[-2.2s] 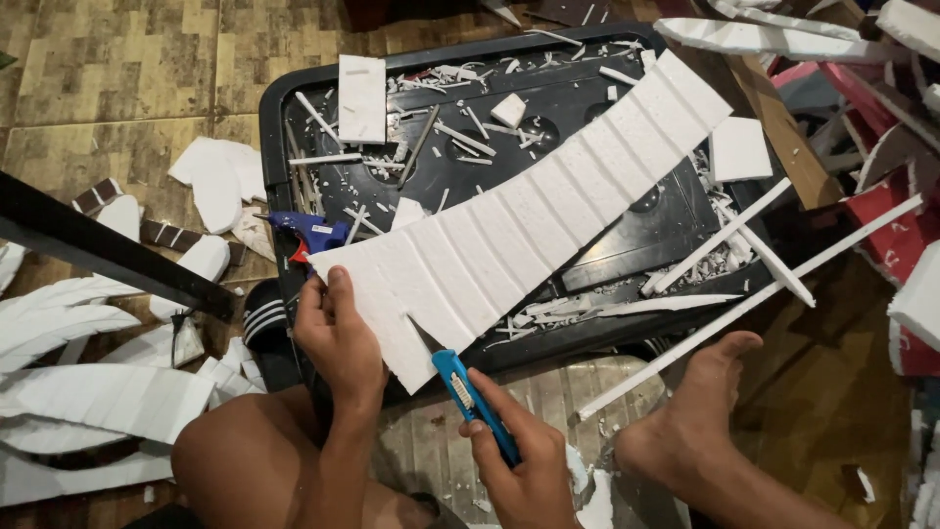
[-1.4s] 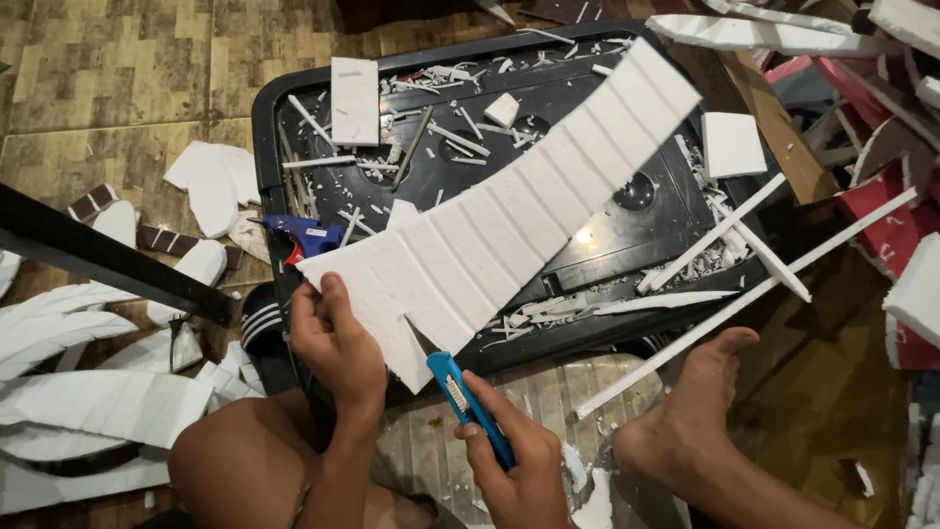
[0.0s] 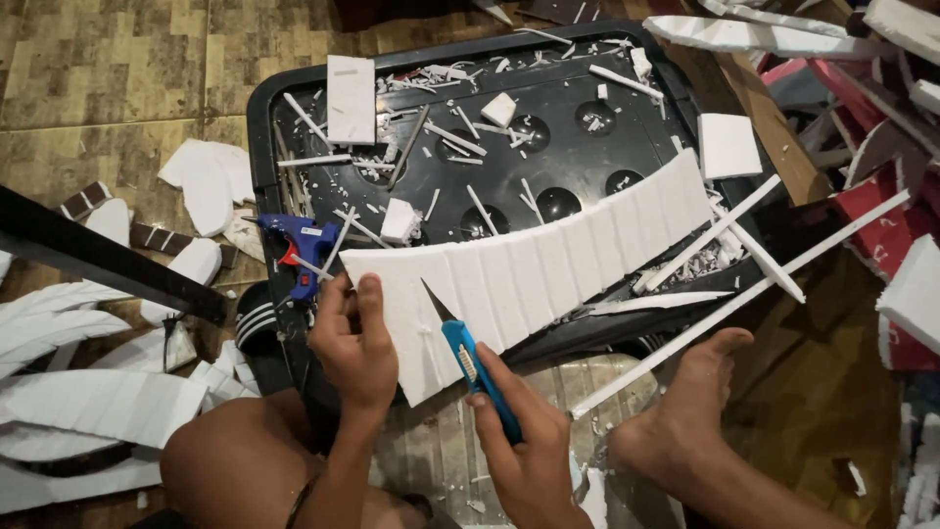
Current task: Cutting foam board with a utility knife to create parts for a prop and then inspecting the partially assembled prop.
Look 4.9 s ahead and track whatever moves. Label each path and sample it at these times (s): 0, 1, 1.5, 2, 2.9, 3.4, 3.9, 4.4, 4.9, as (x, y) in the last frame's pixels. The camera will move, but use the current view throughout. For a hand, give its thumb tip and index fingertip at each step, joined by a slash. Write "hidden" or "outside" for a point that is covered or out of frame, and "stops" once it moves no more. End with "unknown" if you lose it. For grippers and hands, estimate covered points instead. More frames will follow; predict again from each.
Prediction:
curved ribbed white foam strip: (526, 276) (538, 278) (535, 280) (525, 275) (534, 242) (533, 266) (539, 269) (537, 268) (607, 251)
blue utility knife: (472, 366) (463, 355) (459, 359) (458, 375) (603, 300) (468, 300) (443, 280) (469, 365) (653, 333)
left hand: (369, 284)/(369, 274) (386, 287)/(387, 279) (388, 289)/(388, 283) (378, 287)/(378, 281) (353, 278)/(378, 281) (386, 276)/(388, 308) (386, 266)/(391, 295) (385, 266)/(388, 294) (350, 238)/(336, 238)
right hand: (478, 404)/(476, 348) (470, 398)/(466, 338) (477, 438)/(468, 367) (471, 460)/(463, 384) (597, 345)/(607, 313) (475, 339)/(471, 290) (461, 325)/(451, 275) (497, 436)/(480, 375) (653, 365)/(657, 335)

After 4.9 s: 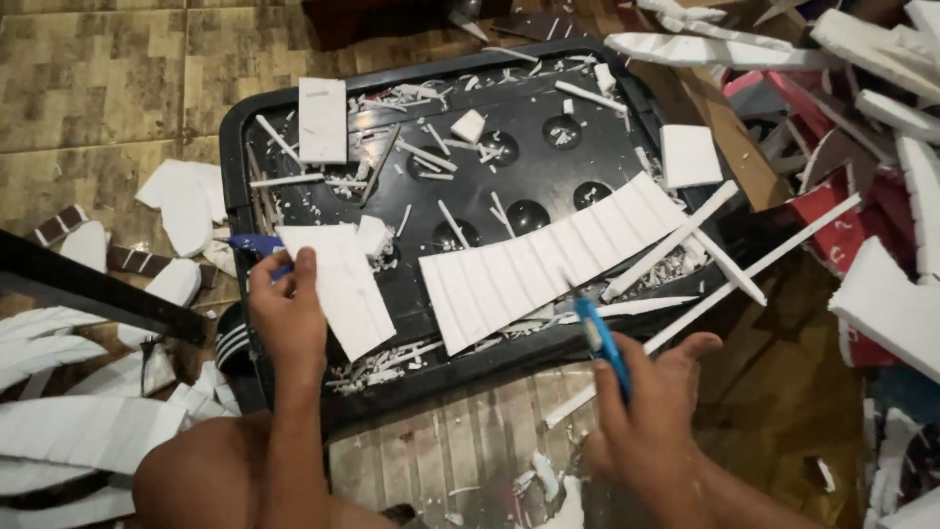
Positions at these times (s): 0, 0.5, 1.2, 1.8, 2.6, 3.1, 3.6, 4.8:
curved ribbed white foam strip: (554, 262) (555, 259) (509, 217) (381, 310) (389, 331) (393, 331) (429, 385) (429, 341)
blue utility knife: (599, 338) (688, 324) (726, 309) (614, 324) (601, 315) (601, 309) (678, 311) (589, 266)
flat white foam end piece: (341, 284) (606, 351) stops
left hand: (306, 257)/(293, 257) (520, 284)/(517, 263) (468, 286)/(418, 234) (477, 327)/(472, 328) (508, 394)/(467, 278) (369, 370)/(383, 382) (367, 369)/(382, 346) (504, 324)/(458, 265)
right hand: (601, 369)/(604, 340) (687, 370)/(691, 332) (721, 347)/(730, 309) (613, 353)/(601, 326) (596, 338)/(608, 317) (590, 333)/(582, 329) (667, 321)/(659, 309) (581, 279)/(583, 269)

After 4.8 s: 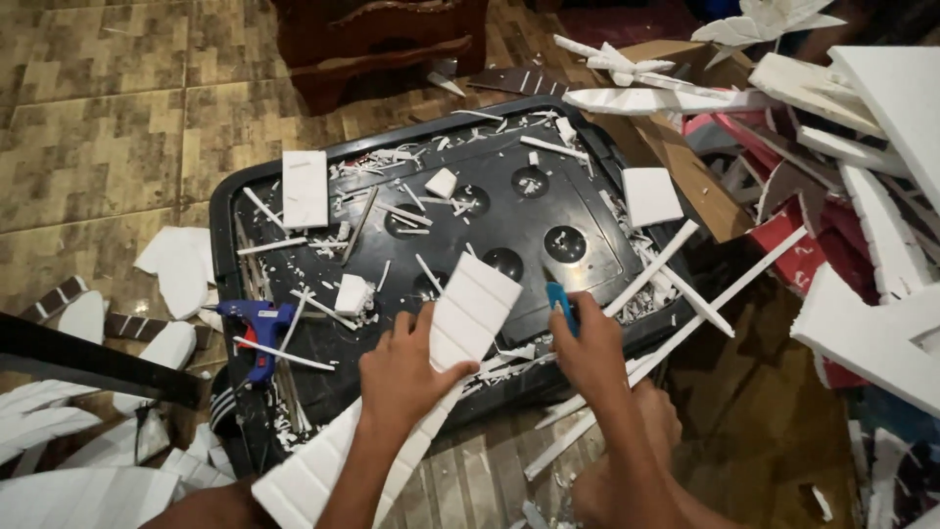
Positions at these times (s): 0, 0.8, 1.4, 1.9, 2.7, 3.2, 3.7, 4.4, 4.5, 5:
blue utility knife: (560, 304) (524, 294) (527, 290) (520, 289) (520, 286) (523, 285) (533, 285) (581, 261) (570, 267) (568, 266)
left hand: (478, 366)/(431, 308) (477, 377)/(432, 315) (484, 383)/(433, 318) (484, 384)/(435, 318) (484, 382)/(435, 319) (482, 381)/(435, 319) (483, 381)/(436, 318) (493, 390)/(450, 318) (495, 397)/(455, 322) (499, 397)/(455, 324)
right hand: (551, 318)/(555, 307) (519, 299)/(535, 301) (516, 297)/(542, 292) (520, 294)/(539, 288) (526, 291)/(544, 287) (540, 283)/(551, 285) (548, 282)/(561, 286) (560, 275)/(568, 283) (548, 283)/(557, 296) (547, 272)/(566, 288)

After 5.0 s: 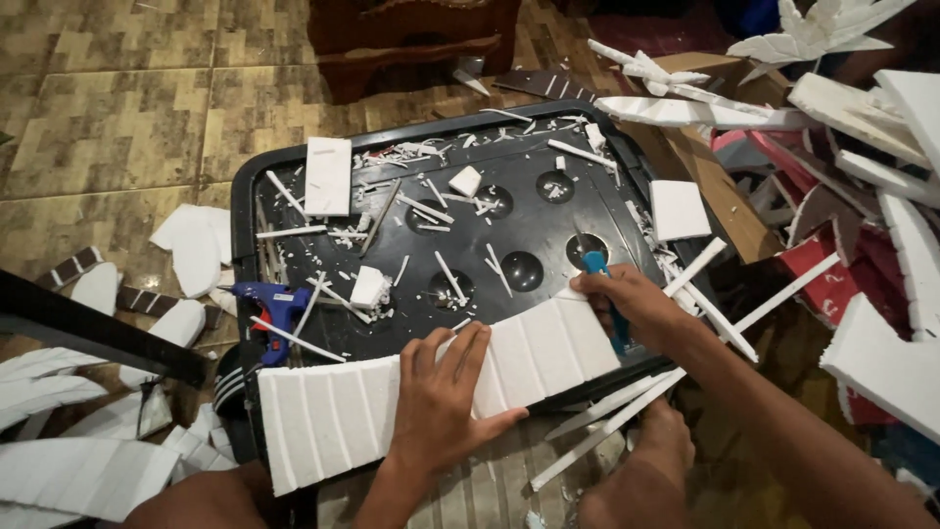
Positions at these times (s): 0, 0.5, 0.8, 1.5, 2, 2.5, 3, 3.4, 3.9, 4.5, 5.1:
curved ribbed white foam strip: (438, 386) (437, 389) (394, 405) (406, 400) (405, 404) (408, 404) (438, 404) (452, 396) (423, 406) stops
blue utility knife: (601, 279) (627, 254) (602, 288) (532, 308) (523, 308) (544, 341) (604, 304) (604, 300) (593, 313) (522, 310) (522, 307)
small white foam corner scrap: (573, 291) (604, 239) (599, 245) (590, 257) stops
left hand: (522, 408)/(482, 330) (524, 404)/(476, 328) (496, 366)/(432, 315) (495, 358)/(433, 319) (493, 357)/(432, 320) (497, 363)/(435, 322) (534, 382)/(468, 322) (541, 381)/(472, 323) (505, 363)/(439, 320) (496, 361)/(443, 319) (496, 361)/(444, 321)
right hand: (578, 283)/(597, 302) (613, 230)/(616, 236) (588, 277)/(589, 289) (526, 317)/(526, 319) (530, 323)/(531, 330) (542, 357)/(547, 342) (584, 292)/(581, 279) (594, 286)/(582, 266) (575, 314)/(578, 328) (519, 322)/(515, 304) (521, 320)/(509, 310)

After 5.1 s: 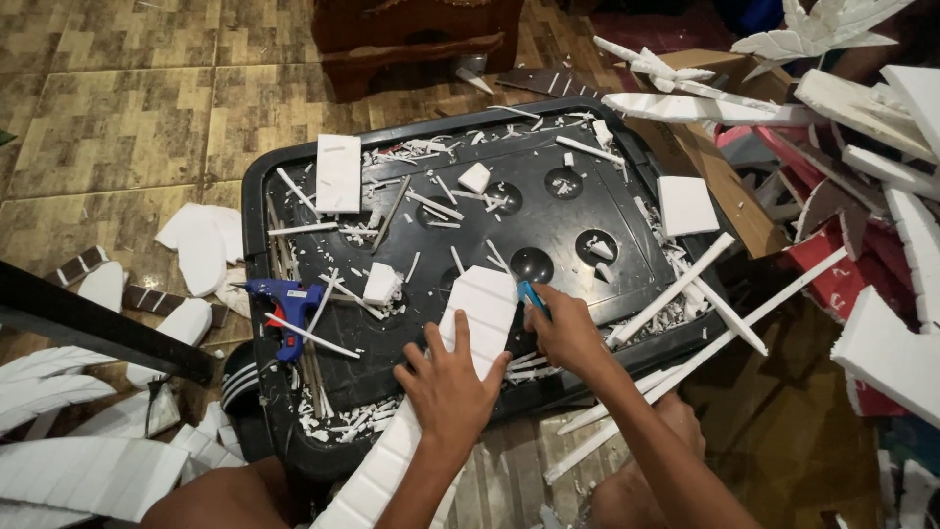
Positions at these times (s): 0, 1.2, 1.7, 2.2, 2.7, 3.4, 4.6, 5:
blue utility knife: (533, 300) (558, 327) (593, 332) (624, 370) (627, 339) (622, 354) (624, 381) (631, 396)
right hand: (532, 312)/(520, 303) (562, 349)/(559, 335) (606, 342)/(597, 329) (632, 364)/(623, 373) (632, 354)/(621, 361) (611, 345)/(612, 368) (620, 347)/(606, 367) (623, 374)/(624, 398)

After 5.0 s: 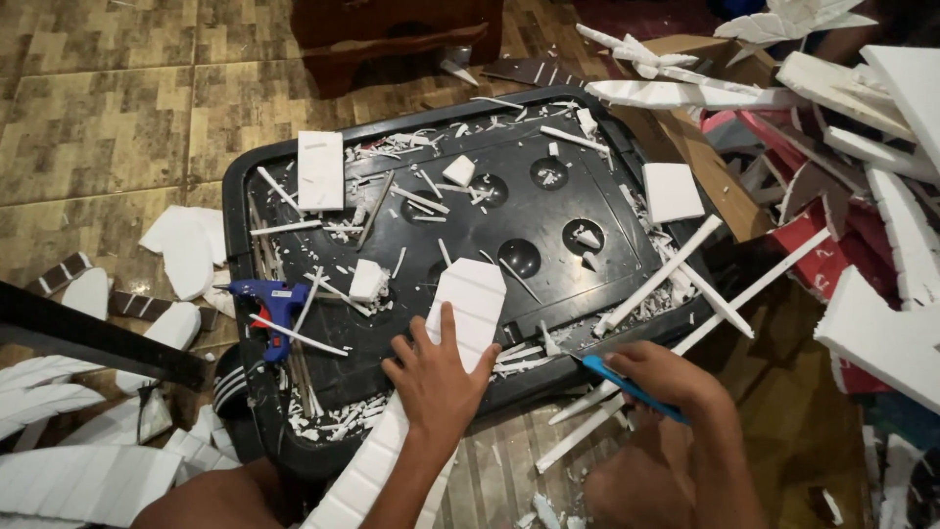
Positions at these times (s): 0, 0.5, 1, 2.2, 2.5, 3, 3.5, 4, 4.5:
curved ribbed white foam strip: (421, 392) (422, 394) (424, 392) (422, 395) (422, 395) (420, 393) (462, 373) stops
blue utility knife: (620, 382) (600, 293) (521, 272) (520, 273) (525, 274) (566, 269) (596, 240) (601, 231) (609, 220)
left hand: (498, 345)/(443, 306) (499, 345)/(444, 307) (496, 347)/(443, 307) (496, 346)/(444, 308) (496, 346)/(442, 309) (493, 348)/(442, 310) (544, 364)/(483, 306) (549, 368)/(486, 309) (550, 372)/(487, 311)
right hand: (612, 360)/(613, 384) (597, 311)/(604, 305) (530, 289)/(525, 266) (541, 283)/(538, 275) (546, 286)/(536, 276) (581, 287)/(572, 264) (583, 247)/(568, 244) (586, 254)/(573, 243) (588, 247)/(577, 238)

